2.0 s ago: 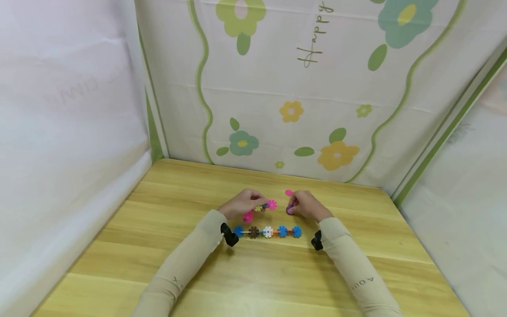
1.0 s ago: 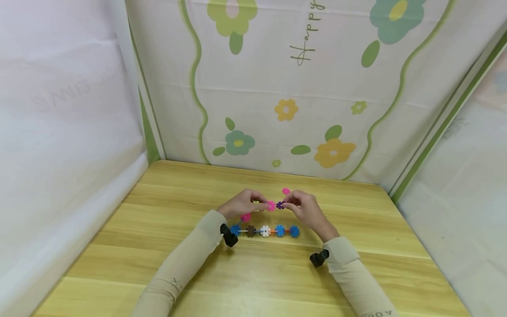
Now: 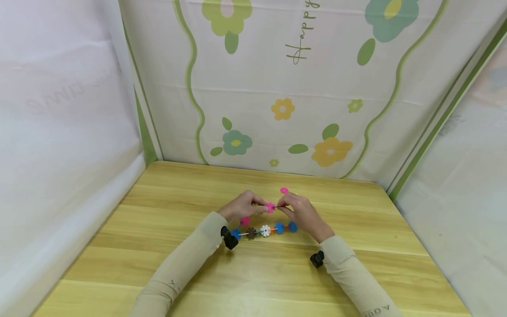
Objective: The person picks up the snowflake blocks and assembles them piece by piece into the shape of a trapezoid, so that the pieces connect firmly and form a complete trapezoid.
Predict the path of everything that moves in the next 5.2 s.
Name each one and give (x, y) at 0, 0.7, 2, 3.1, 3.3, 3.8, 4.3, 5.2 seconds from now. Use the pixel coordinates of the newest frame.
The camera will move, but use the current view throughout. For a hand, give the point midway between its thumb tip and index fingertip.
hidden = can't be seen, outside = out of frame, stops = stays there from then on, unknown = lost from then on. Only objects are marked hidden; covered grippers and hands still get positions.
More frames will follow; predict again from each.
purple snowflake block: (278, 207) (273, 200) (275, 201) (274, 203) (274, 203) (272, 202) (269, 202) hidden
pink snowflake block: (284, 190) (284, 191) (284, 197) (283, 201) (282, 202) (279, 201) (276, 201) (269, 198)
left hand: (269, 211) (266, 205) (267, 206) (275, 208) (274, 207) (273, 205) (271, 206) (264, 202)
right hand: (278, 210) (287, 195) (287, 198) (286, 201) (284, 202) (281, 201) (282, 197) (302, 206)

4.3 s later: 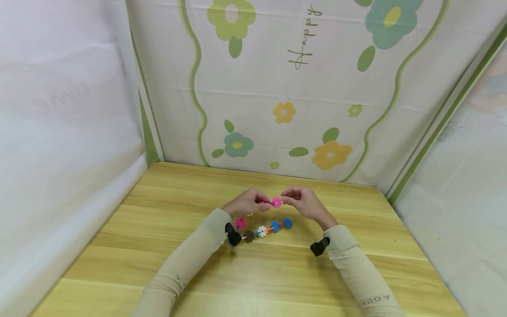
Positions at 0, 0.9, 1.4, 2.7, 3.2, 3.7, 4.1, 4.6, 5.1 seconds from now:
pink snowflake block: (276, 203) (270, 199) (268, 199) (268, 200) (266, 201) (265, 198) (263, 197) (264, 197) (265, 202)
brown snowflake block: hidden (301, 207) (288, 201) (276, 202) (273, 201) stops
yellow snowflake block: (308, 213) (308, 213) (308, 213) (308, 213) (308, 213) (308, 213) (308, 213) (308, 212) (289, 203)
left hand: (271, 207) (265, 203) (265, 201) (265, 204) (264, 205) (262, 202) (262, 198) (266, 198) (268, 199)
right hand: (282, 199) (302, 208) (292, 202) (277, 204) (274, 203) (276, 203) (304, 205) (310, 214) (292, 203)

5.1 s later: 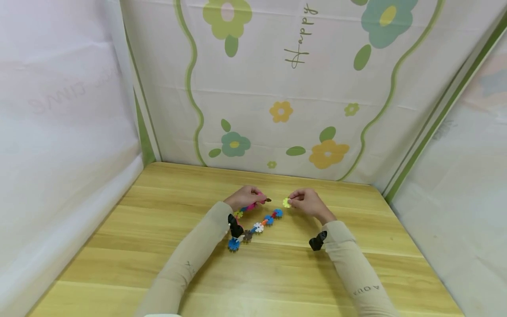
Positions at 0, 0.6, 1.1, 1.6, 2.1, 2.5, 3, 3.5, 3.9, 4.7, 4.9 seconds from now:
yellow snowflake block: (287, 203) (272, 200) (270, 200) (268, 200) (267, 200) (269, 200) (268, 198) (266, 198) stops
yellow snowflake block: (293, 199) (293, 199) (293, 199) (293, 199) (293, 199) (293, 198) (288, 198) (280, 197) (276, 199) (273, 200) (271, 201)
right hand: (289, 202) (274, 199) (273, 199) (272, 198) (293, 191) (294, 199) (291, 198) (282, 199) (279, 201) (274, 201) (275, 203)

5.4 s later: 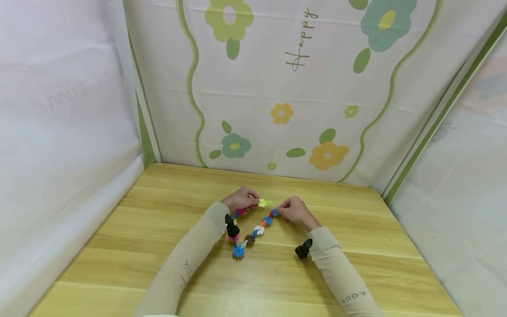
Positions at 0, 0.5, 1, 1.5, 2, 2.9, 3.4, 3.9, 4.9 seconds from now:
yellow snowflake block: (262, 203) (261, 203) (264, 205) (265, 208) (266, 209) stops
left hand: (260, 201) (259, 203) (261, 205) (270, 205) (272, 206) stops

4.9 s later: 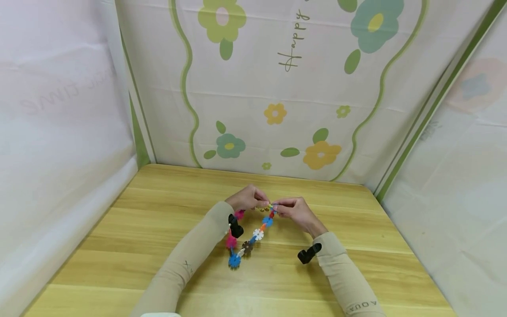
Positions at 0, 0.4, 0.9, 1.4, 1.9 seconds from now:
left hand: (269, 206) (269, 207) (270, 204) (272, 206) (243, 212)

